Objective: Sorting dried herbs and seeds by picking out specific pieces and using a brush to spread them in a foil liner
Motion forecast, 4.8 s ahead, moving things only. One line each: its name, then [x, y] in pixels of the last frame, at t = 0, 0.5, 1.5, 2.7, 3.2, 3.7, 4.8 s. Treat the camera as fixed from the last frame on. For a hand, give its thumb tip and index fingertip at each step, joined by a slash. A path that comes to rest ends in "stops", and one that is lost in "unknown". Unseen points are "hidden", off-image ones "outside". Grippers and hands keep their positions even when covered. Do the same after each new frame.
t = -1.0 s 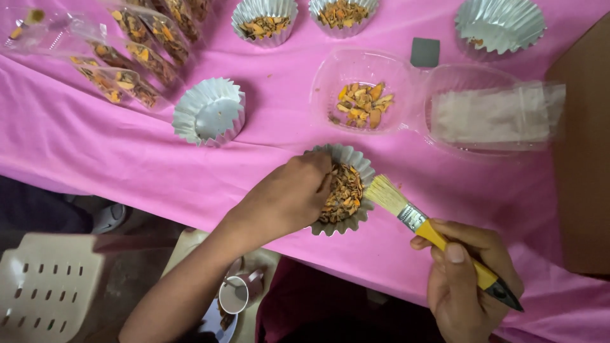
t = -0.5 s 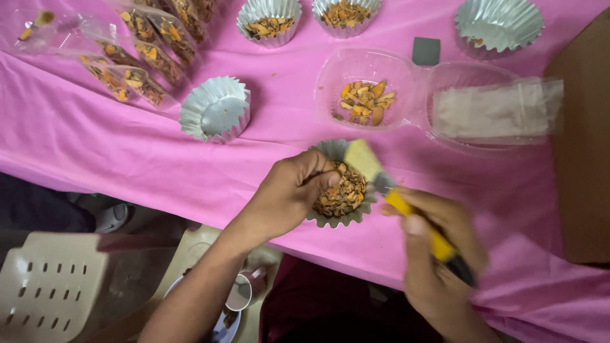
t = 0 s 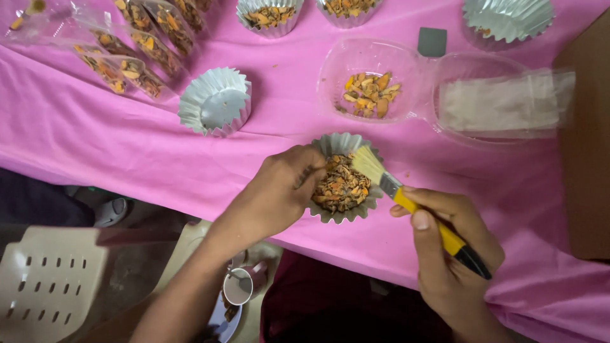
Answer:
yellow-handled paintbrush: [419, 211] [417, 221] [415, 233] [394, 206] [396, 207] [457, 243] [445, 238]
small orange dried herb piece: hidden hidden hidden [364, 211] [366, 201] [358, 176] hidden
left hand: [319, 175]/[313, 186] [311, 205]/[316, 203] [343, 180]/[340, 190] [355, 205]/[357, 224] [359, 210]/[368, 207] [354, 176]/[349, 194] [310, 182]/[322, 179]
right hand: [421, 212]/[412, 194] [419, 221]/[410, 204] [426, 239]/[408, 218] [371, 217]/[371, 211] [384, 217]/[373, 208] [456, 253]/[441, 224] [452, 245]/[446, 223]

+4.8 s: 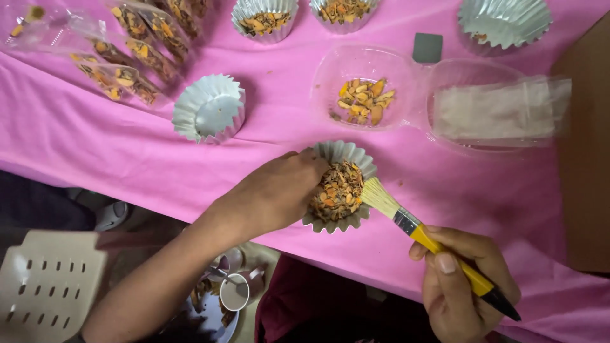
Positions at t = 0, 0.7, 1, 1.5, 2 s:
yellow-handled paintbrush: [438, 248] [439, 251] [439, 250] [402, 237] [422, 238]
left hand: [304, 188]/[315, 186] [323, 176]/[304, 187] [319, 179]/[303, 190] [319, 193]/[321, 201] [318, 191]/[315, 202]
right hand: [446, 256]/[440, 233] [446, 258]/[440, 236] [447, 258]/[440, 237] [410, 246]/[399, 222] [421, 247]/[416, 224]

